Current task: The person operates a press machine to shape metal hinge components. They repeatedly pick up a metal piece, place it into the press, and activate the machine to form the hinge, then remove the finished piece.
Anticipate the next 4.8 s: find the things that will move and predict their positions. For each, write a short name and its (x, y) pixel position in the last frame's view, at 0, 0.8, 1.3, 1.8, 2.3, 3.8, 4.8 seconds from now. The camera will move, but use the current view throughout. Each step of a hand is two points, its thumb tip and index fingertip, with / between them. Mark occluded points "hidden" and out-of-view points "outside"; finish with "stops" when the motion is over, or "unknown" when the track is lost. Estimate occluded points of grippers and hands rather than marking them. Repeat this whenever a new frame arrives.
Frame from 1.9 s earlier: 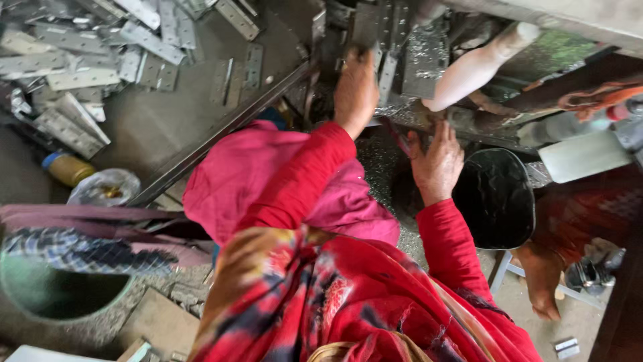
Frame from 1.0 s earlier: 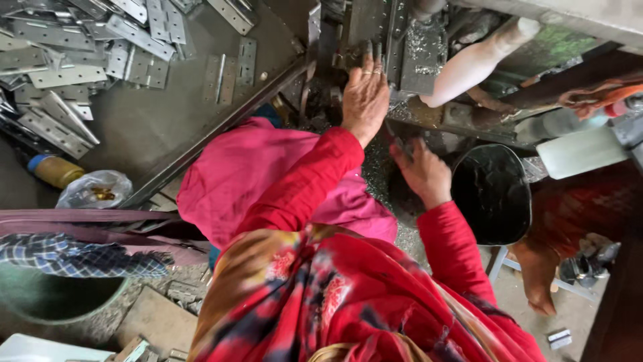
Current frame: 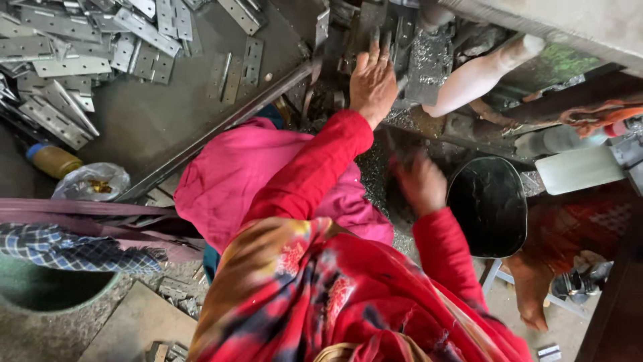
bent metal press lever: (395, 151) (385, 146) (402, 145) (398, 138) (396, 148) (392, 147) (399, 134)
perforated steel hinge piece: (402, 42) (391, 35) hidden hidden hidden hidden hidden
perforated steel hinge pair: (225, 77) (225, 77) (225, 77) (225, 77) (225, 77) (222, 69) (351, 57)
left hand: (399, 70)/(387, 45) (389, 92)/(372, 56) (403, 75)/(403, 67) (384, 89)/(381, 75) (383, 81)/(382, 60) (264, 77)/(264, 61) (337, 64)/(342, 43)
right hand: (394, 163)/(414, 165) (393, 157)/(413, 143) (407, 127)/(435, 113) (404, 126)/(426, 105) (393, 160)/(413, 159) (399, 137)/(428, 123) (414, 124)/(436, 105)

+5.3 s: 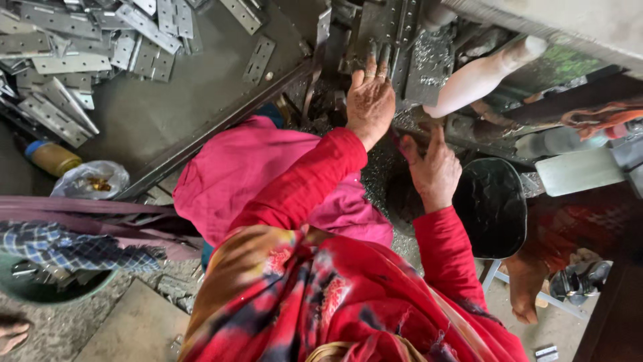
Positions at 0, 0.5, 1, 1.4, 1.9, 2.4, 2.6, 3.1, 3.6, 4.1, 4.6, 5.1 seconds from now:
bent metal press lever: (400, 141) (397, 168) (393, 166) (391, 162) (391, 172) (388, 177) (388, 152) (410, 157) (409, 143) (395, 171) (398, 168) (395, 164)
perforated steel hinge pair: (390, 62) (395, 61) (396, 55) (397, 52) (401, 45) (397, 51) (393, 48) (416, 66) (398, 62) (399, 64) (402, 52) (399, 49)
left hand: (386, 92)/(383, 75) (388, 93)/(383, 74) (382, 94)/(382, 72) (390, 84)/(387, 64) (413, 94)/(381, 62) (411, 85)/(383, 45) (403, 103)/(380, 58) (417, 87)/(418, 71) (396, 95)/(390, 75) (400, 89)/(390, 59) (391, 87)/(391, 57) (413, 92)/(383, 53)
right hand: (406, 137)/(432, 122) (392, 162)/(414, 162) (388, 169)/(400, 175) (389, 172)/(406, 175) (381, 175)/(398, 175) (375, 184)/(391, 184) (396, 161)/(420, 143) (420, 135)/(447, 120) (409, 133)/(438, 112) (381, 181)/(397, 181) (384, 179)/(399, 179) (385, 168)/(405, 167)

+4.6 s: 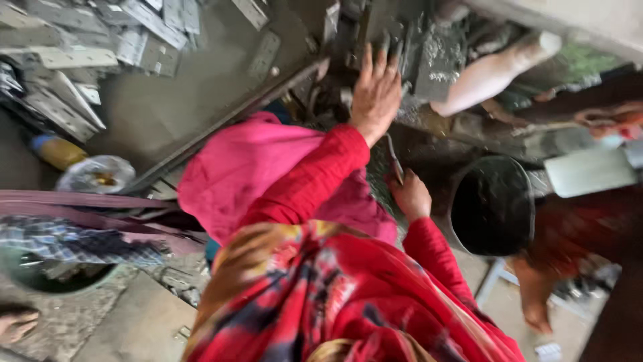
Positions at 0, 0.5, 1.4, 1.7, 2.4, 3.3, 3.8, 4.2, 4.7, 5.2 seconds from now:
bent metal press lever: (397, 168) (393, 164) (387, 173) (391, 149) (397, 137) (406, 159) (391, 162) (403, 152) (391, 157) (386, 177)
perforated steel hinge pair: (402, 52) (399, 49) (394, 48) (401, 36) (401, 36) (401, 36) hidden hidden hidden hidden
perforated steel hinge leaves: (264, 55) (264, 55) (264, 55) (240, 50) (371, 87) (400, 83) (398, 69) (397, 57) (403, 47) (405, 36)
left hand: (391, 87)/(391, 56) (413, 92)/(383, 53) (388, 86)/(376, 58) (248, 51)/(242, 39) (380, 98)/(372, 85) (381, 110)/(386, 91) (400, 94)/(385, 65) (392, 86)/(388, 60) (385, 75)/(384, 54) (414, 81)/(391, 36)
right hand: (382, 179)/(398, 179) (384, 168)/(404, 167) (380, 183)/(396, 178) (403, 132)/(427, 120) (401, 143)/(424, 108) (426, 142)/(440, 122) (390, 172)/(408, 174) (393, 166)/(411, 165) (390, 166)/(412, 169) (382, 183)/(398, 182)

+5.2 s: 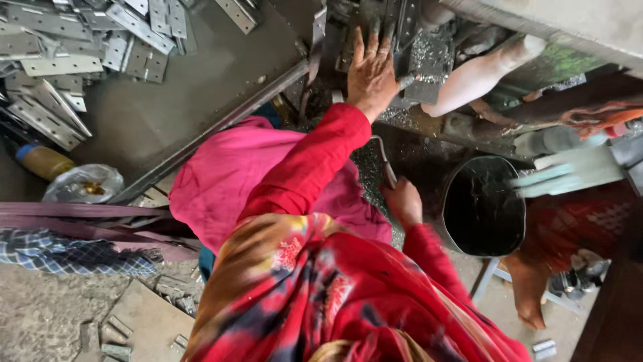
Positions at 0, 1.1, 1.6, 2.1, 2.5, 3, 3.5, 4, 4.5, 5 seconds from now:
bent metal press lever: (389, 173) (402, 149) (391, 170) (389, 167) (389, 167) (387, 171) (386, 143) (394, 137) (409, 131) hidden
perforated steel hinge leaves: (404, 30) (389, 92) (395, 63) (393, 50) (399, 36) (396, 35) (390, 29) stops
bunch of steel hinge leaves: hidden hidden hidden hidden hidden hidden outside outside (233, 46) (433, 126)
perforated steel hinge pair: hidden hidden hidden hidden hidden hidden hidden hidden (210, 39) (238, 74)
left hand: (415, 75)/(390, 29) (386, 116)/(377, 98) (393, 93)/(390, 63) (392, 82)/(389, 53) (412, 86)/(388, 46) (395, 85)/(379, 51) outside outside (236, 56)/(223, 36) (423, 122)/(435, 91)
right hand: (384, 178)/(401, 178) (414, 131)/(443, 118) (381, 177)/(397, 183) (380, 170)/(397, 175) (380, 174)/(399, 177) (382, 182)/(399, 176) (402, 129)/(423, 117) (407, 127)/(429, 117) (413, 134)/(432, 126) (418, 150)/(458, 119)

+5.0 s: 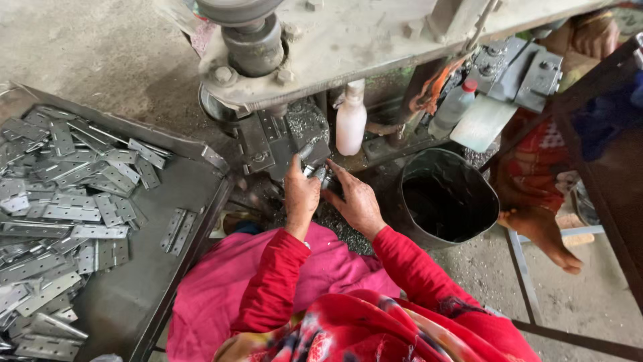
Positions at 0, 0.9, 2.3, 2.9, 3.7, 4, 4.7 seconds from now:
bent metal press lever: hidden hidden (341, 211) (341, 209) (334, 207) (330, 202) (318, 188)
bunch of steel hinge leaves: (318, 174) (324, 183) (278, 145) (281, 141) (269, 125) (269, 123) (287, 170)
left hand: (319, 172)/(311, 150) (324, 179)/(322, 176) (294, 156)/(275, 149) (289, 161)/(279, 151) (291, 143)/(271, 134) (300, 140)/(268, 128) (289, 173)/(290, 165)
right hand: (323, 194)/(331, 159) (337, 185)/(330, 177) (334, 209)/(352, 199) (333, 216)/(349, 218) (330, 216)/(346, 216) (334, 210)/(351, 207) (320, 177)/(331, 172)

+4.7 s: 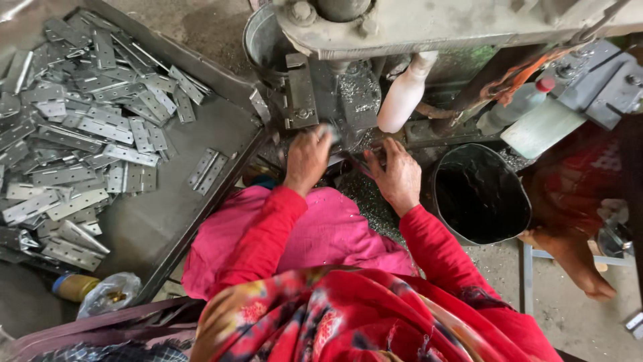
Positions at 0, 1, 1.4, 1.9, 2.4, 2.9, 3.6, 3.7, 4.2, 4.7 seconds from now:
bent metal press lever: (360, 163) (345, 162) (352, 173) (356, 180) (364, 195) (367, 194) (364, 166) (363, 163) (362, 177) (359, 158)
bunch of steel hinge leaves: (330, 136) (321, 114) (319, 112) (318, 111) (317, 100) (320, 86) (324, 82) (326, 78) (321, 82) (321, 82)
perforated steel hinge pair: (208, 171) (208, 171) (208, 171) (208, 171) (208, 171) (208, 171) (208, 171) (208, 171) (208, 171) (205, 157)
left hand: (329, 139)/(332, 131) (338, 131)/(320, 107) (337, 130)/(313, 116) (335, 132)/(315, 121) (333, 116)/(311, 98) (337, 112)/(315, 93) (352, 109)/(321, 87) (351, 108)/(322, 84) (259, 144)/(255, 129) (213, 167)/(192, 153)
right hand: (365, 152)/(378, 149) (355, 160)/(369, 157) (361, 181)/(379, 179) (362, 192)/(378, 196) (357, 196)/(373, 197) (362, 197)/(376, 199) (361, 173)/(381, 178) (364, 173)/(384, 176) (364, 182)/(377, 176) (357, 163)/(371, 158)

